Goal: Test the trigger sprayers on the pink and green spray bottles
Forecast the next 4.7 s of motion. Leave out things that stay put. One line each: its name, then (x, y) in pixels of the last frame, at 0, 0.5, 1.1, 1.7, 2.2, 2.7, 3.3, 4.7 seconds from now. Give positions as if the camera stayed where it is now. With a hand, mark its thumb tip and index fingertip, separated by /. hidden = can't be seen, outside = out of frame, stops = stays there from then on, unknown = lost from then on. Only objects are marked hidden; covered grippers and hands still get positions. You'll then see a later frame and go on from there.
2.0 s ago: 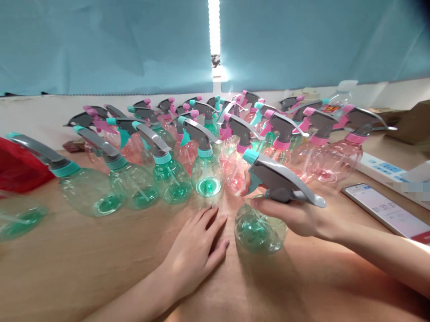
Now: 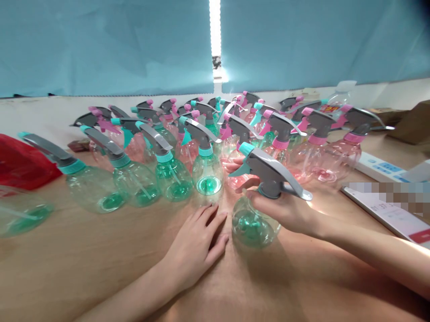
green spray bottle with grey and teal trigger: (259, 212) (259, 212) (258, 211) (209, 238) (98, 294) (42, 257) (65, 204) (60, 198)
green spray bottle with grey and teal trigger: (91, 183) (91, 183) (91, 183) (91, 183) (91, 183) (91, 183) (96, 192) (170, 267)
left hand: (225, 235)/(230, 214) (225, 236)/(229, 216) (223, 237)/(227, 216) (170, 276)/(171, 232) outside/(23, 290) outside (45, 211)/(17, 203) outside/(149, 250)
right hand: (246, 193)/(233, 178) (255, 195)/(242, 193) (249, 192)/(233, 175) (172, 227)/(167, 200) outside outside (26, 166)/(37, 142) unknown

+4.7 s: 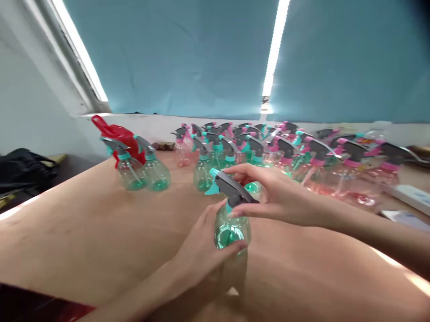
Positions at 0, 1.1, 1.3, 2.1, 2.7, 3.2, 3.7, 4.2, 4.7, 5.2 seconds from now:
green spray bottle with grey and teal trigger: (232, 221) (302, 205) (301, 204) (302, 206) stops
left hand: (242, 239)/(230, 200) (286, 230)/(285, 193) (280, 226)/(281, 196) (274, 222)/(276, 202) (277, 221)/(278, 204) (276, 221)/(279, 202) (276, 221)/(278, 204) stops
right hand: (231, 215)/(221, 177) (299, 175)/(309, 171) (299, 174)/(306, 170) unknown

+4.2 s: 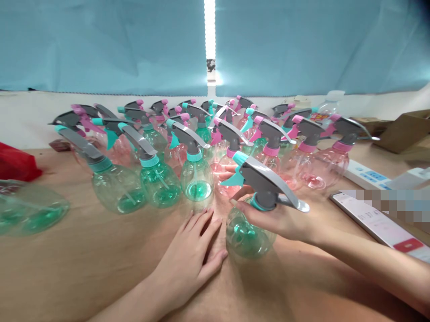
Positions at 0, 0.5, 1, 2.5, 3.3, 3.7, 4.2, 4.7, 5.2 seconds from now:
right hand: (236, 198)/(222, 176) (233, 207)/(224, 177) (241, 202)/(228, 190) (237, 202)/(235, 203) (236, 200)/(234, 204) (234, 204)/(228, 195) (233, 205)/(224, 192) (236, 205)/(218, 180) (243, 206)/(233, 197)

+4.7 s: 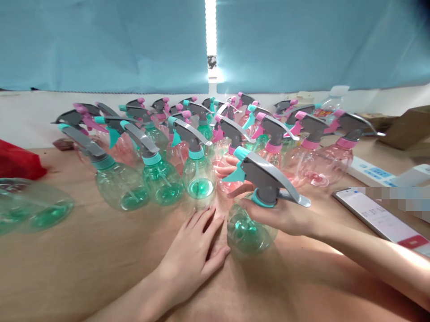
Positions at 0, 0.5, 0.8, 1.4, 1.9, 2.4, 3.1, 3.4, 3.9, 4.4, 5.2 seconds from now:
right hand: (238, 201)/(220, 177) (245, 202)/(235, 193) (241, 202)/(223, 169) (240, 202)/(224, 168) (239, 201)/(218, 165) (239, 203)/(216, 168) (238, 201)/(221, 158) (239, 200)/(217, 171) (240, 197)/(231, 187) (241, 202)/(220, 172) (239, 198)/(227, 186)

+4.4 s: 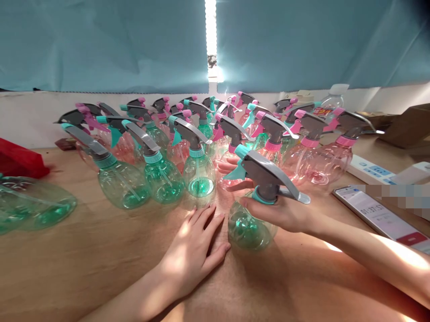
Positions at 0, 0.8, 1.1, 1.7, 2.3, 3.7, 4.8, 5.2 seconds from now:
green spray bottle with grey and teal trigger: (255, 215) (254, 215) (254, 215) (254, 215) (256, 217) (212, 248) (64, 219) (76, 200)
left hand: (224, 242)/(224, 215) (224, 242)/(226, 215) (225, 241)/(226, 215) (224, 242)/(227, 217) (225, 243)/(225, 217) (197, 280)/(194, 236) (55, 228)/(38, 215) (73, 208)/(51, 196)
right hand: (240, 199)/(220, 170) (238, 196)/(227, 183) (238, 198)/(222, 169) (238, 196)/(222, 174) (247, 197)/(276, 201) (187, 229)/(166, 188) (40, 177)/(41, 153) (75, 164)/(78, 138)

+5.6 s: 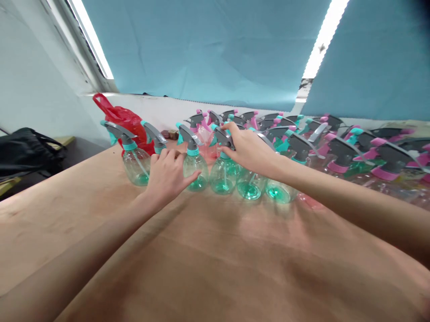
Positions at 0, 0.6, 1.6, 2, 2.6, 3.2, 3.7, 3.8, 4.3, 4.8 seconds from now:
green spray bottle with grey and teal trigger: (224, 169) (225, 182) (348, 256) (364, 251) (365, 229) stops
left hand: (198, 170)/(187, 159) (217, 196)/(208, 173) (399, 319)/(375, 235) (415, 306)/(388, 224) (320, 242)/(322, 212) (314, 240)/(311, 215) (315, 240)/(313, 218) stops
right hand: (225, 147)/(223, 129) (225, 158)/(222, 139) (399, 260)/(371, 207) (420, 226)/(395, 198) (387, 191)/(392, 198) (383, 191)/(414, 205) (384, 192)/(367, 186) stops

